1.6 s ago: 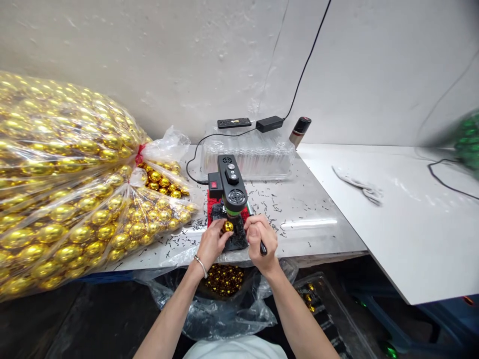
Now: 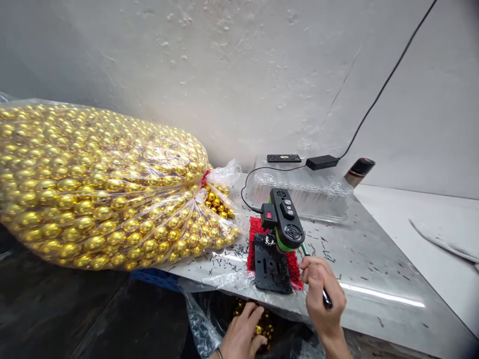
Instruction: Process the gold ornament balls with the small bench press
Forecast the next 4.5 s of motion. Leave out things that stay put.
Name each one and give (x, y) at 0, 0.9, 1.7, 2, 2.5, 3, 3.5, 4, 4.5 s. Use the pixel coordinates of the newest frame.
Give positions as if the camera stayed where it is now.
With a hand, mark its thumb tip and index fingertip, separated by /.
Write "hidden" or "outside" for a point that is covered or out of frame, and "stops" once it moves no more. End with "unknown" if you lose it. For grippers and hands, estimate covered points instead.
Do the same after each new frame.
black press lever handle: (326, 297) (319, 275) (325, 298) (322, 296) (322, 295) (322, 296) (320, 298) (311, 300) (325, 295)
gold ornament ball: hidden hidden hidden (241, 244) (255, 259) (259, 257) (270, 262) stops
gold ornament ball: hidden hidden hidden (230, 257) (246, 271) (251, 273) hidden hidden hidden
left hand: (262, 341)/(269, 312) (235, 221)/(232, 213) (233, 212)/(233, 208) (238, 239)/(243, 234) (254, 253)/(257, 253) (264, 255)/(262, 250) (274, 266)/(271, 253) (280, 269)/(276, 257) (280, 268)/(275, 257)
right hand: (309, 271)/(303, 281) (318, 277)/(313, 296) (312, 271)/(305, 286) (310, 271)/(303, 284) (310, 269)/(303, 282) (310, 270)/(303, 285) (309, 273)/(301, 286) (305, 281)/(295, 288) (313, 269)/(304, 283)

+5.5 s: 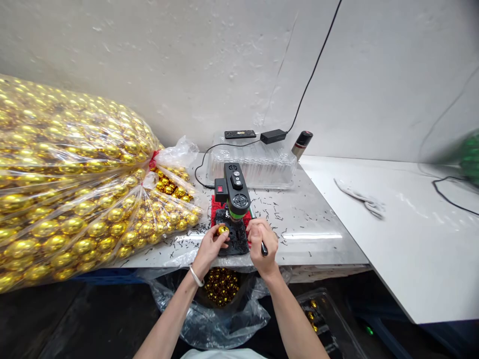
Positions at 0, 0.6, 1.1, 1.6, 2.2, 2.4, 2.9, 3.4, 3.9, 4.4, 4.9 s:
gold ornament ball: (223, 231) (231, 231) (233, 232) (230, 232) hidden hidden hidden hidden hidden hidden hidden
gold ornament ball: hidden hidden hidden hidden hidden hidden hidden (200, 219) (224, 229) (232, 231) (232, 231)
left hand: (230, 232)/(226, 225) (234, 234)/(234, 228) (235, 233)/(234, 227) (234, 237)/(232, 228) (204, 223)/(207, 221) (192, 199)/(189, 191) (193, 201)/(192, 191) (198, 216)/(200, 215) (229, 228)/(226, 222) (234, 235)/(232, 224) (236, 235)/(233, 226)
right hand: (256, 229)/(248, 241) (255, 232)/(249, 245) (254, 241)/(246, 246) (258, 224)/(252, 238) (256, 229)/(250, 242) (255, 230)/(249, 242) (255, 231)/(248, 243) (255, 231)/(249, 243) (255, 230)/(249, 243) (255, 231)/(249, 244) (253, 241)/(246, 247)

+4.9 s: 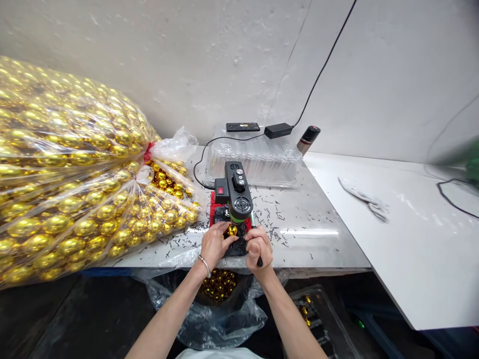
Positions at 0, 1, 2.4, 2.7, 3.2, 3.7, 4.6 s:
black press lever handle: (259, 260) (268, 254) (265, 256) (266, 257) (260, 260) (254, 258) (268, 254)
gold ornament ball: hidden (209, 302) (222, 227) (230, 229) (232, 231) (233, 229) hidden
left hand: (235, 235)/(233, 225) (223, 279)/(223, 290) (225, 227)/(223, 220) (232, 233)/(229, 223) (234, 235)/(233, 225) (235, 234)/(232, 224) (193, 213)/(196, 208)
right hand: (255, 246)/(247, 251) (259, 234)/(253, 248) (256, 237)/(249, 248) (256, 238)/(249, 249) (255, 245)/(247, 252) (252, 247)/(245, 253) (259, 233)/(254, 249)

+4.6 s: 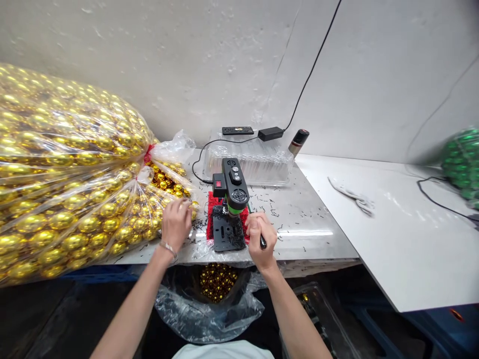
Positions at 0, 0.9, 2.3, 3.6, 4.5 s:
gold ornament ball: hidden hidden (210, 233) (229, 227) (227, 283)
gold ornament ball: hidden hidden (203, 247) hidden (208, 305)
right hand: (254, 223)/(249, 238) (253, 226)/(247, 238) (253, 227)/(246, 238) (250, 233)/(244, 242) (255, 221)/(251, 235)

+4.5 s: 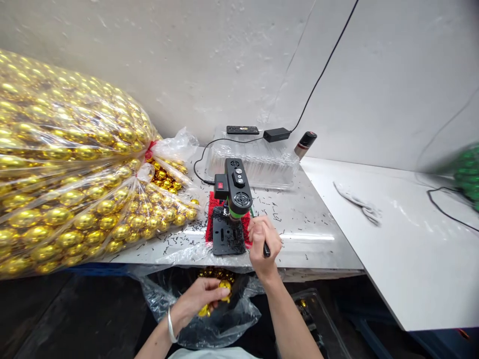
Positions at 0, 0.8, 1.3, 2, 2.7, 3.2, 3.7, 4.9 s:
black press lever handle: (266, 248) (263, 251) (262, 252) (255, 257) (265, 248) (263, 251) stops
gold ornament ball: (204, 310) (215, 234) (228, 229) (229, 230) (222, 277) hidden hidden hidden
left hand: (229, 283)/(226, 289) (216, 230)/(216, 228) (230, 231)/(228, 221) (233, 234)/(230, 224) (223, 285)/(228, 267) (190, 200)/(189, 202) (200, 210)/(197, 204) (211, 224)/(216, 220)
right hand: (257, 227)/(252, 242) (256, 231)/(248, 244) (255, 233)/(248, 247) (251, 242)/(243, 248) (258, 228)/(251, 245) (255, 232)/(248, 245) stops

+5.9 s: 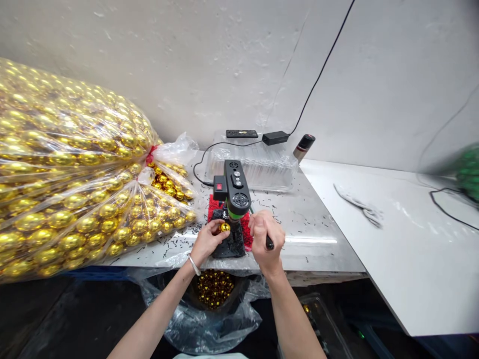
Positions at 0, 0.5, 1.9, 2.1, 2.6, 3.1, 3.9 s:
black press lever handle: (269, 241) (265, 251) (262, 255) (261, 256) (261, 255) (266, 248) (260, 257)
gold ornament ball: hidden hidden (203, 315) (211, 291) (215, 240) (217, 228) (229, 231)
left hand: (232, 232)/(226, 223) (233, 237)/(231, 226) (218, 286)/(219, 297) (216, 296)/(219, 279) (215, 233)/(216, 234) (224, 228)/(220, 224) (233, 236)/(230, 226)
right hand: (257, 220)/(252, 236) (255, 232)/(250, 245) (254, 235)/(248, 250) (255, 236)/(249, 250) (253, 236)/(248, 251) (258, 227)/(252, 245) (253, 239)/(246, 250)

